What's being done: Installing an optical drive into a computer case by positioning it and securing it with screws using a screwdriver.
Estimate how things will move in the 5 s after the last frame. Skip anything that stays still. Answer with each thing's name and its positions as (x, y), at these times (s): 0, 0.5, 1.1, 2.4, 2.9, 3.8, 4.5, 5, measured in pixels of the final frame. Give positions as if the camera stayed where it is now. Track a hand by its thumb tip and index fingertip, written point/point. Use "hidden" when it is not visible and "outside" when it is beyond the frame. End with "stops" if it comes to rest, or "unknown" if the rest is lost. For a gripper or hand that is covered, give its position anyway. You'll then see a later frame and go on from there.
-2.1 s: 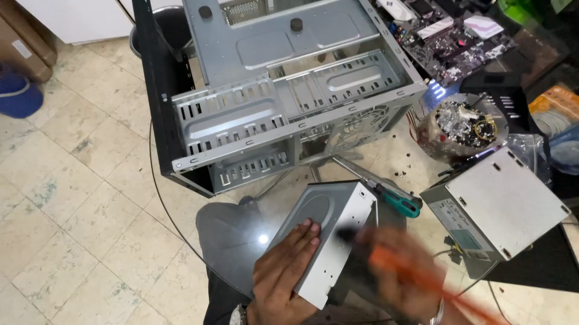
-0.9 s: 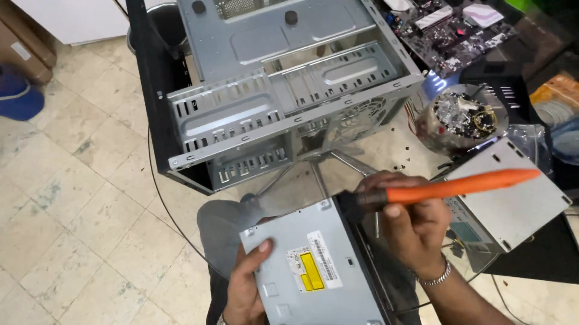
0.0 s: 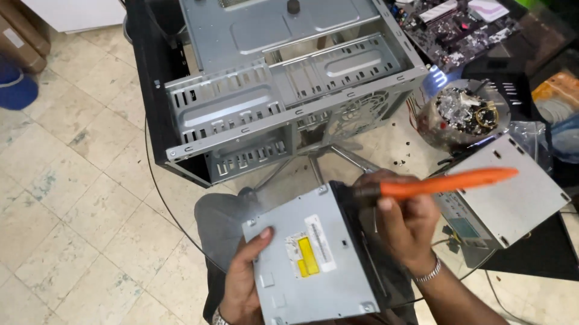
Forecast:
silver optical drive: (309, 257) (302, 212) (283, 231) (293, 225) (294, 238) (333, 233) (316, 227) (301, 247)
orange-handled brush: (421, 187) (356, 301) (422, 247) (441, 237) (437, 231) stops
open metal computer case: (271, 72) (271, 72) (271, 72) (271, 72) (271, 72) (271, 62) (278, 82) (283, 88)
left hand: (271, 233)/(283, 220) (261, 209)/(278, 195) (238, 224)/(255, 209) (291, 252)/(260, 220) (279, 256)/(262, 221) (171, 158)/(184, 126) (207, 204)/(191, 174) outside/(279, 255)
right hand: (384, 201)/(378, 186) (339, 302)/(339, 283) (414, 271)/(403, 236) (433, 262)/(450, 239) (402, 260)/(405, 222) (344, 260)/(366, 235) (312, 264)/(349, 233) (313, 276)/(330, 255)

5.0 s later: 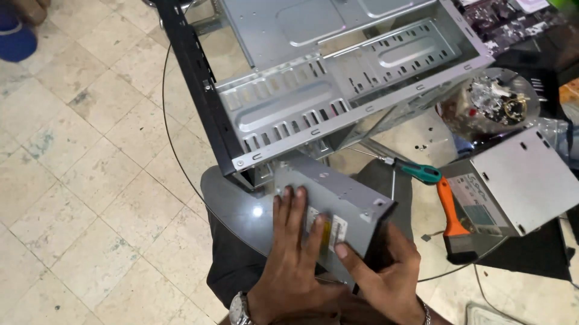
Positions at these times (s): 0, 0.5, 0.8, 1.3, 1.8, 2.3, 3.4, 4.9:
silver optical drive: (333, 215) (351, 231) (347, 250) (342, 229) (369, 214) (335, 212) (312, 201) (309, 179)
left hand: (349, 289)/(320, 216) outside/(333, 240) (294, 234)/(290, 208) (302, 235)/(287, 197) (240, 201)/(232, 203) (246, 191)/(226, 183) (236, 173)/(210, 157) (263, 108)/(245, 81)
right hand: (340, 246)/(356, 227) (361, 274)/(381, 259) (372, 292)/(349, 276) (360, 272)/(354, 222) (353, 257)/(402, 225) (325, 254)/(336, 248) (307, 243)/(299, 234) (296, 212)/(302, 196)

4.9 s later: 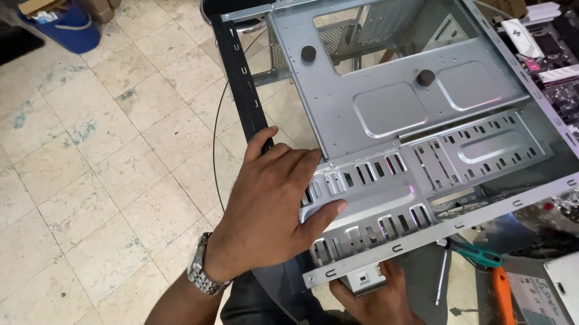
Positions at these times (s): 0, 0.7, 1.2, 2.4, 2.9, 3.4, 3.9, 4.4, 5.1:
green-handled screwdriver: (477, 255) (477, 255) (472, 254) outside outside outside (451, 322) outside outside
thin screwdriver bit: hidden hidden (427, 235) outside (476, 307) (461, 297) stops
thick screwdriver bit: (441, 277) (441, 277) (441, 277) (441, 277) (441, 277) (441, 277) (406, 271) (451, 304) outside
left hand: (346, 203)/(322, 159) (344, 197)/(327, 150) outside outside (479, 305)/(485, 303) (465, 301)/(466, 270) (408, 297)/(419, 261) (490, 321)/(483, 319) outside
right hand: (334, 281)/(344, 265) (336, 293)/(371, 249) (476, 264)/(470, 242) outside outside outside (477, 316)/(471, 302) outside/(497, 324) outside

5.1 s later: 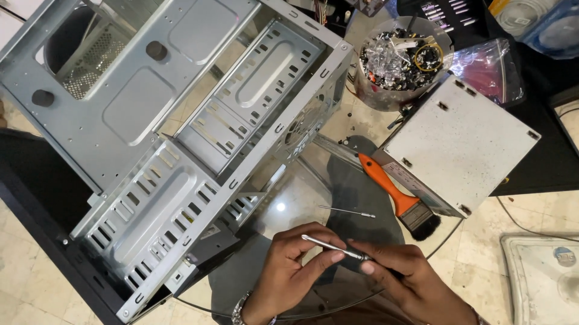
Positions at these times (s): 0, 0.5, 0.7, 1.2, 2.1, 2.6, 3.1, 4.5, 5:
green-handled screwdriver: (387, 267) (403, 270) (412, 261) (432, 270) (435, 267) (466, 223) (439, 198) (403, 262) (369, 252)
thick screwdriver bit: (330, 246) (346, 233) (375, 222) (356, 243) (354, 246) (364, 288) (344, 248) (304, 274) (288, 282)
small silver screw: hidden hidden hidden hidden hidden (274, 307) outside outside outside
left hand: (344, 251)/(346, 251) (337, 213)/(346, 188) (340, 164)/(343, 149) (339, 195)/(339, 193) (350, 160)/(352, 160) (280, 310)/(268, 307) outside outside outside
right hand: (362, 266)/(345, 240) (378, 271)/(377, 222) (395, 266)/(376, 245) (413, 276)/(410, 251) (414, 274)/(412, 250) (482, 247)/(469, 190) (425, 176)/(381, 209) (388, 273)/(357, 233) (355, 268)/(351, 232)

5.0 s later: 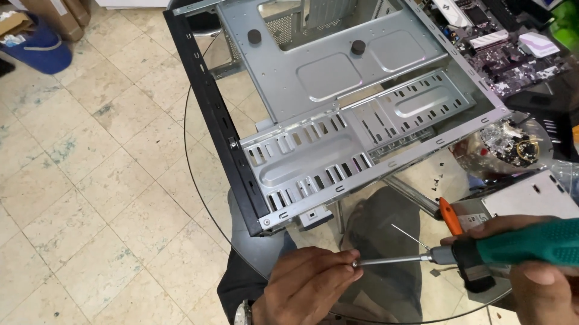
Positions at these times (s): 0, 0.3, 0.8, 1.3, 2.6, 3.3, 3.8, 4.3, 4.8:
green-handled screwdriver: (525, 246) (523, 228) (449, 119) (431, 117) (324, 135) (305, 146) (336, 135) (320, 115) (319, 108)
thick screwdriver bit: (392, 260) (389, 246) (340, 175) (337, 173) (277, 170) (264, 178) (289, 183) hidden hidden
small silver screw: (356, 264) (352, 251) (312, 187) (312, 185) (267, 174) (257, 181) (279, 194) hidden hidden
left hand: (363, 277)/(351, 267) (353, 279)/(329, 263) (321, 224)/(304, 206) (309, 208)/(298, 200) (311, 218)/(302, 202) (313, 221)/(302, 203) (316, 214)/(284, 154) (326, 176)/(310, 105) (312, 163)/(319, 120)
right hand: (525, 248)/(489, 234) (547, 237)/(501, 211) (430, 129)/(416, 134) (420, 120)/(406, 128) (335, 175)/(325, 96) (317, 175)/(292, 81) (307, 177)/(309, 81) (304, 154)/(306, 76) (306, 143)/(299, 61)

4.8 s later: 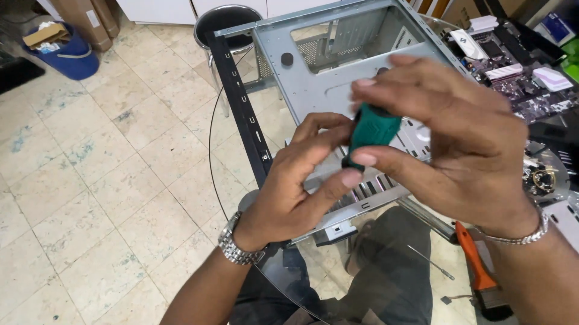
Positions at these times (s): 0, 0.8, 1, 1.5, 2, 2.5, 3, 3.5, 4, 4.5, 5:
green-handled screwdriver: (373, 131) (377, 137) (361, 154) (381, 140) (366, 129) (360, 129) (363, 138) outside outside outside outside
left hand: (358, 179)/(363, 141) (360, 192)/(370, 142) (368, 202)/(365, 145) (362, 193)/(357, 152) (356, 188)/(349, 144) (359, 185)/(368, 149) (353, 183)/(370, 152) (370, 289)/(367, 239) (467, 229)/(467, 222) (471, 210)/(460, 211) (456, 267)/(453, 262)
right hand: (356, 161)/(359, 90) (357, 172)/(364, 99) (353, 177)/(354, 99) (358, 169)/(367, 95) (348, 160)/(364, 91) (348, 153)/(358, 95) (346, 165)/(362, 100) outside (558, 321)/outside outside/(569, 315) outside

